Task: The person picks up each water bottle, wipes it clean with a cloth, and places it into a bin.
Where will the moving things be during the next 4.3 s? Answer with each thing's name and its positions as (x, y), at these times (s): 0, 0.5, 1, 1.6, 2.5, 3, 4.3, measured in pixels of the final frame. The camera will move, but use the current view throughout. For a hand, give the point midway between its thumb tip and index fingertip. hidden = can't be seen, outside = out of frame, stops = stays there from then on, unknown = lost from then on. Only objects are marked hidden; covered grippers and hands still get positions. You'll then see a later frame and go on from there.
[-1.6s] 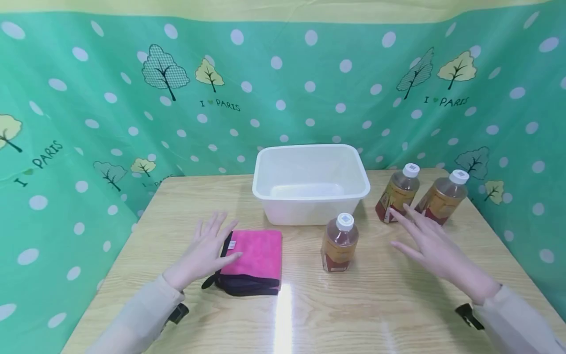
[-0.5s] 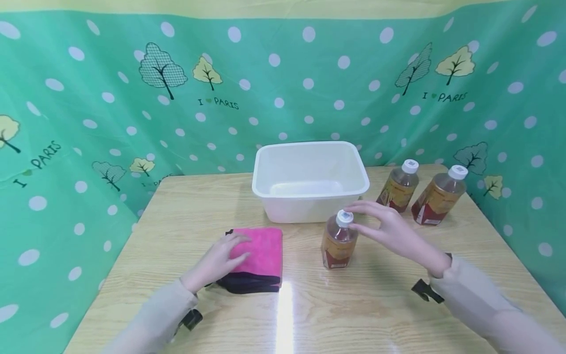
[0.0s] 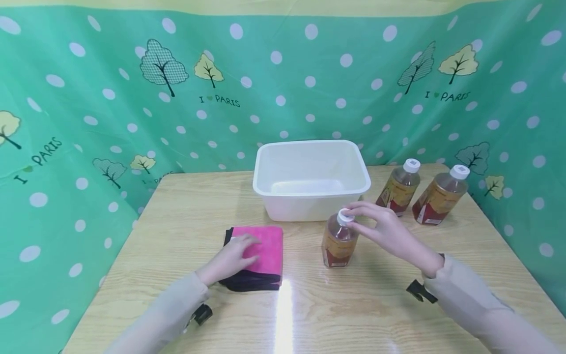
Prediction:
pink and black cloth: (254, 258) (254, 257) (254, 258) (254, 259) (275, 252) (295, 248) (327, 244)
left hand: (257, 252) (262, 258) (262, 263) (260, 265) (269, 246) (286, 241) (319, 239)

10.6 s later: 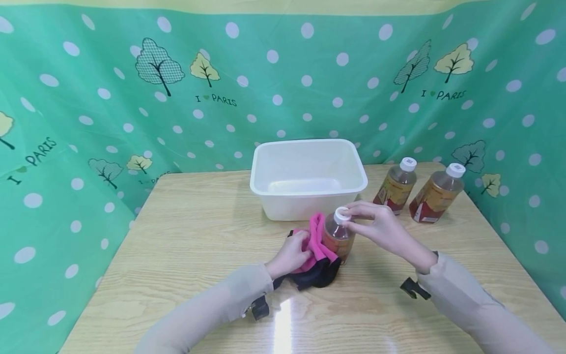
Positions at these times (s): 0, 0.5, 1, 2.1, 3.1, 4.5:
pink and black cloth: (316, 255) (316, 255) (307, 253) (302, 252) (317, 245) (317, 249)
left hand: (310, 248) (310, 249) (303, 248) (296, 246) (310, 237) (312, 244)

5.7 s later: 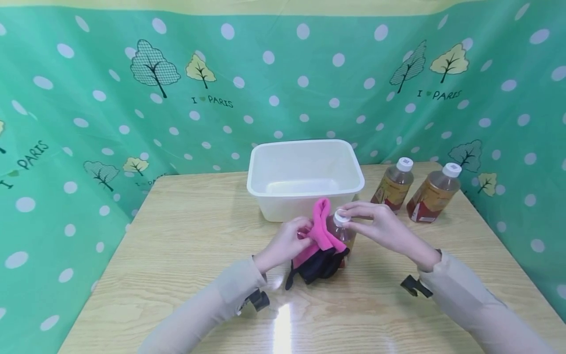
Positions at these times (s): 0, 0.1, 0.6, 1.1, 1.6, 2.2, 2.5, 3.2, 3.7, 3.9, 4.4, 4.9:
pink and black cloth: (319, 244) (319, 243) (320, 245) (318, 251) (314, 255) (319, 245) (320, 243) (317, 248) (315, 254) (314, 254) (307, 254) (304, 254)
left hand: (313, 238) (313, 237) (313, 238) (312, 244) (309, 251) (313, 238) (313, 237) (312, 242) (308, 253) (308, 251) (301, 251) (298, 250)

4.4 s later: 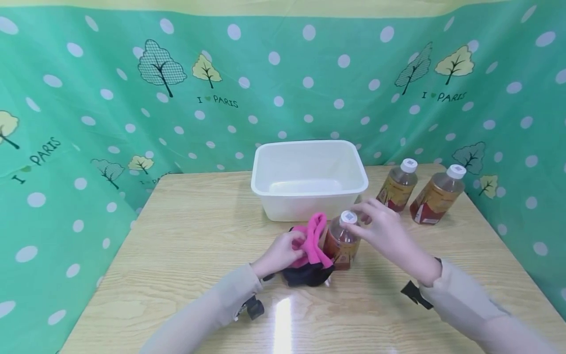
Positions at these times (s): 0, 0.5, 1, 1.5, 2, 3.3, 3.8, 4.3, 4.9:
pink and black cloth: (310, 254) (308, 253) (308, 254) (311, 252) (320, 244) (319, 255) (322, 253) (326, 244) (325, 250)
left hand: (304, 250) (301, 249) (303, 249) (306, 247) (313, 237) (311, 252) (313, 248) (318, 238) (317, 244)

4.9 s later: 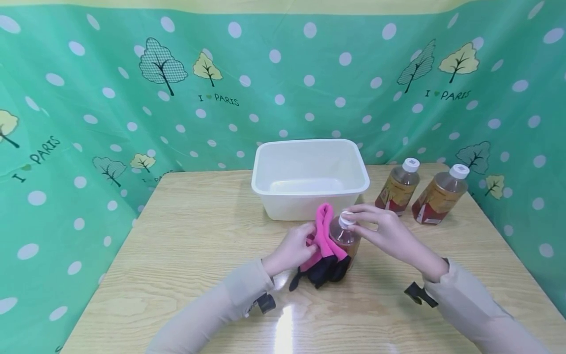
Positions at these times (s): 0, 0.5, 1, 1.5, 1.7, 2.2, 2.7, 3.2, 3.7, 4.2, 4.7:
pink and black cloth: (325, 250) (319, 255) (324, 251) (326, 245) (325, 247) (321, 256) (323, 255) (320, 254) (312, 249) (316, 247) (326, 245)
left hand: (317, 244) (312, 253) (316, 245) (317, 239) (317, 242) (311, 255) (316, 254) (313, 251) (304, 243) (308, 240) (318, 238)

